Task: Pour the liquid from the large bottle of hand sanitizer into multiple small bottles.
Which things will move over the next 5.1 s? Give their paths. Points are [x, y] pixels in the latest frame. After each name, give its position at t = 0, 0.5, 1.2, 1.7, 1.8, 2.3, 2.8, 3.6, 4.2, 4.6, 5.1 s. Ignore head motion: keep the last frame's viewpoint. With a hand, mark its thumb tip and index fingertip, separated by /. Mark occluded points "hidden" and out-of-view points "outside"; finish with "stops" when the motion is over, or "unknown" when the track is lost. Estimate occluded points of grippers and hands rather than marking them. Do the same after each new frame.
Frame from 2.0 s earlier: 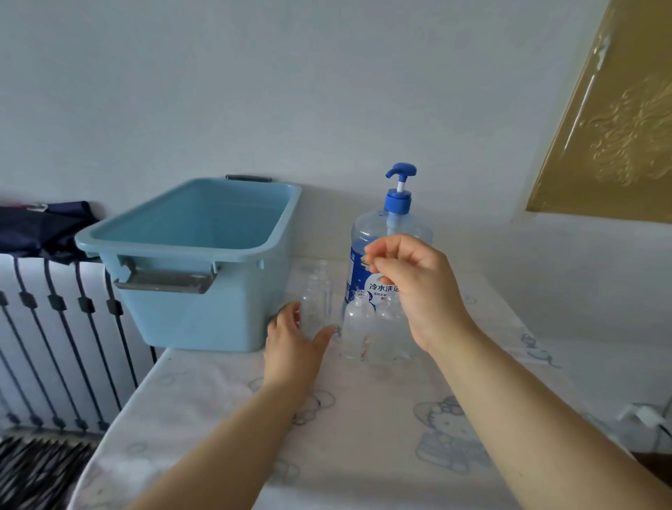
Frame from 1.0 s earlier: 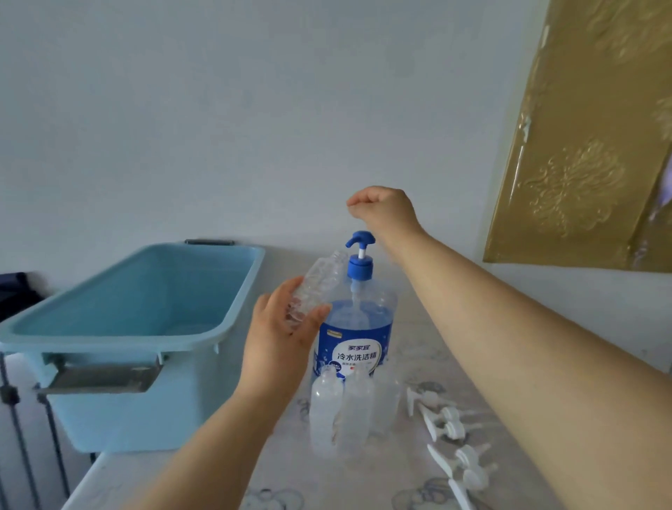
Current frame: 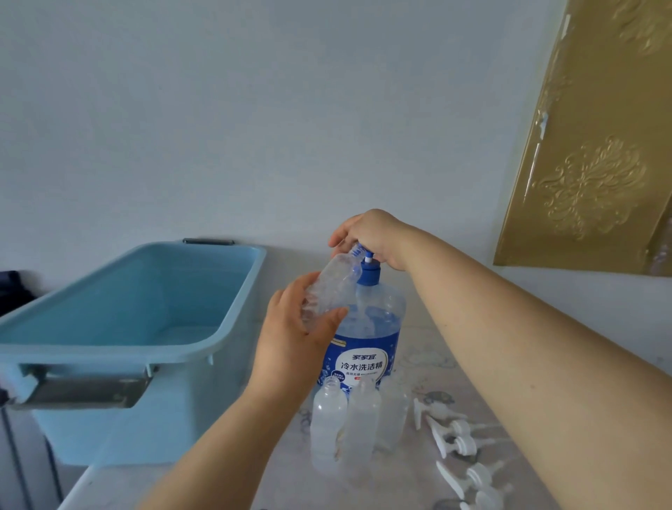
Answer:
left hand: [341, 305]/[321, 274] [346, 310]/[326, 295] [343, 309]/[323, 290] [344, 311]/[323, 287] [344, 314]/[323, 289] [347, 305]/[323, 273] [346, 301]/[323, 264] [346, 297]/[328, 273] [348, 293]/[325, 274] [345, 308]/[323, 291] [347, 303]/[326, 284]
right hand: [356, 243]/[329, 248] [352, 251]/[330, 259] [355, 251]/[332, 257] [359, 250]/[333, 256] [358, 250]/[333, 258] [357, 247]/[335, 251] [360, 240]/[334, 244] [361, 242]/[334, 247] [357, 241]/[332, 245] [351, 256]/[330, 259] [353, 249]/[332, 252]

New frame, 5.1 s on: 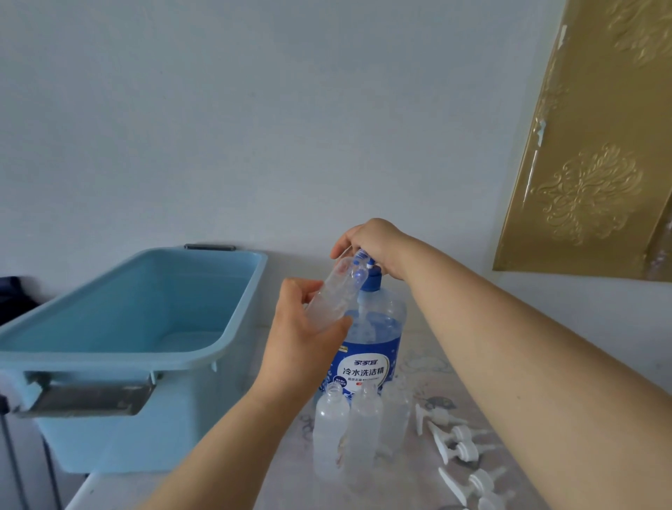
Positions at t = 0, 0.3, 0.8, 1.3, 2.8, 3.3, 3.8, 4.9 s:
right hand: [354, 255]/[333, 258] [340, 259]/[331, 264] [346, 264]/[336, 265] [349, 251]/[330, 255] [362, 248]/[333, 249] [359, 257]/[334, 265] [363, 257]/[335, 261] [363, 249]/[336, 254]

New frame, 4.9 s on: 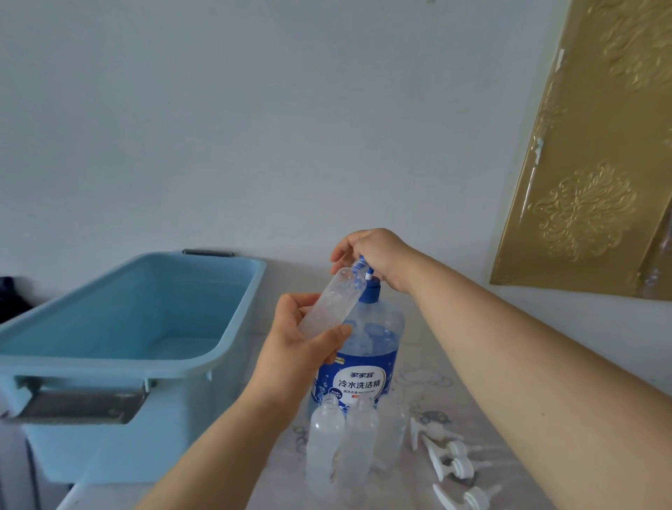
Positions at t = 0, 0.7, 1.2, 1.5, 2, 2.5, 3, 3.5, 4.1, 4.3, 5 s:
small clear plastic bottle: [332, 304] [332, 308] [330, 312] [333, 300] [329, 312] [332, 304] [332, 314] [333, 317] [325, 313] [310, 325] [284, 417]
left hand: [349, 324]/[326, 302] [352, 328]/[326, 306] [347, 333]/[325, 309] [348, 324]/[327, 299] [347, 337]/[326, 310] [348, 328]/[329, 303] [350, 339]/[331, 311] [351, 341]/[330, 312] [346, 333]/[328, 307] [327, 344]/[319, 316] [293, 444]/[289, 402]
right hand: [362, 259]/[336, 264] [358, 263]/[336, 267] [358, 268]/[334, 274] [356, 261]/[336, 263] [351, 273]/[331, 275] [360, 261]/[337, 264] [360, 262]/[336, 271] [361, 264]/[336, 274] [352, 213]/[342, 242] [376, 201]/[364, 218] [337, 280]/[323, 280]

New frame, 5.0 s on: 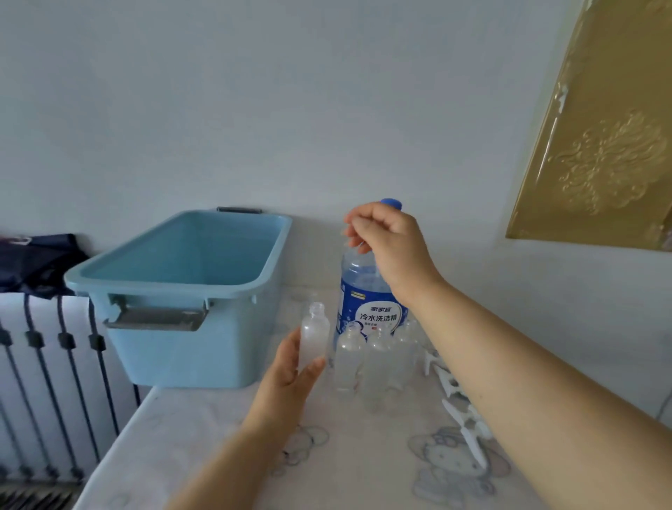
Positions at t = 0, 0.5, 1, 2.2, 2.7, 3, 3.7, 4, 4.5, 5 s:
small clear plastic bottle: [314, 341] [315, 363] stops
small clear plastic bottle: hidden [313, 314] [305, 321] [346, 249] [351, 246] [353, 246] [355, 246] [356, 242] [354, 243] [351, 254]
left hand: [322, 362]/[318, 330] [331, 383]/[318, 341] [294, 361]/[290, 320] [358, 259]/[344, 223] [364, 262]/[350, 232] [365, 266]/[352, 236] [365, 281]/[355, 232] [369, 269]/[359, 227] [363, 270]/[355, 229] [363, 281]/[356, 241]
right hand: [359, 223]/[346, 223] [322, 293]/[299, 276] [307, 315]/[291, 294] [367, 191]/[363, 192] [361, 217]/[359, 220] [367, 212]/[364, 215] [367, 216]/[360, 218] [369, 213]/[357, 216] [370, 212]/[357, 214] [373, 220]/[356, 222]

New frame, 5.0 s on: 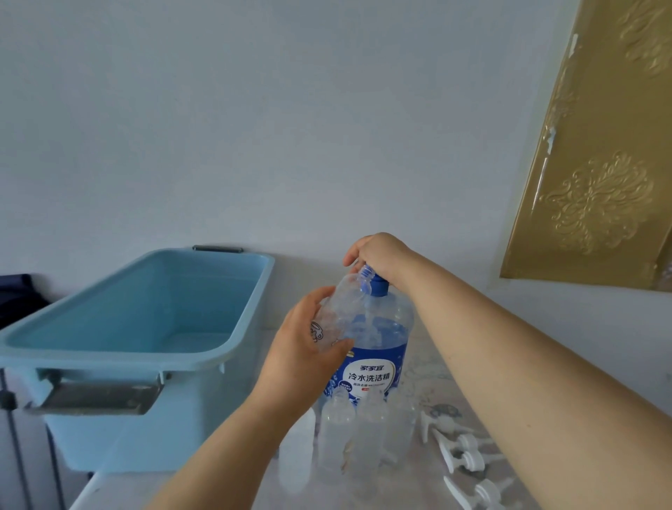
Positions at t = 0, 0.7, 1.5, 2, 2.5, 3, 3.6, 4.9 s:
left hand: [351, 339]/[344, 293] [354, 339]/[345, 289] [356, 332]/[345, 282] [358, 336]/[346, 287] [358, 327]/[348, 279] stops

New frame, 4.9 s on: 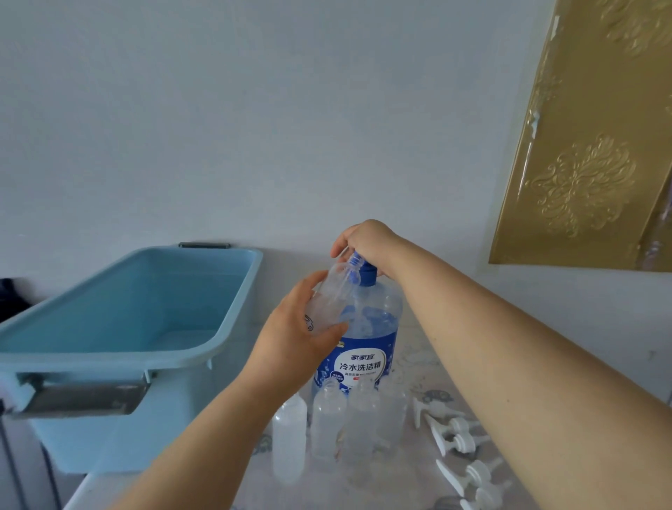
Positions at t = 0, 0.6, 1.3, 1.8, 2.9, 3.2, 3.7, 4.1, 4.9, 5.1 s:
left hand: [344, 321]/[332, 273] [346, 311]/[331, 263] [348, 309]/[329, 261] [345, 314]/[328, 265] [349, 316]/[331, 294] [346, 319]/[324, 301] [348, 315]/[321, 304] [349, 305]/[318, 295] [348, 303]/[319, 290] [350, 310]/[321, 297]
right hand: [337, 257]/[338, 257] [341, 248]/[337, 250] [345, 246]/[332, 248] [347, 244]/[337, 248] [347, 251]/[334, 256] [341, 256]/[332, 260] [347, 253]/[334, 256] [346, 241]/[334, 247] [347, 245]/[338, 248] [343, 251]/[336, 255]

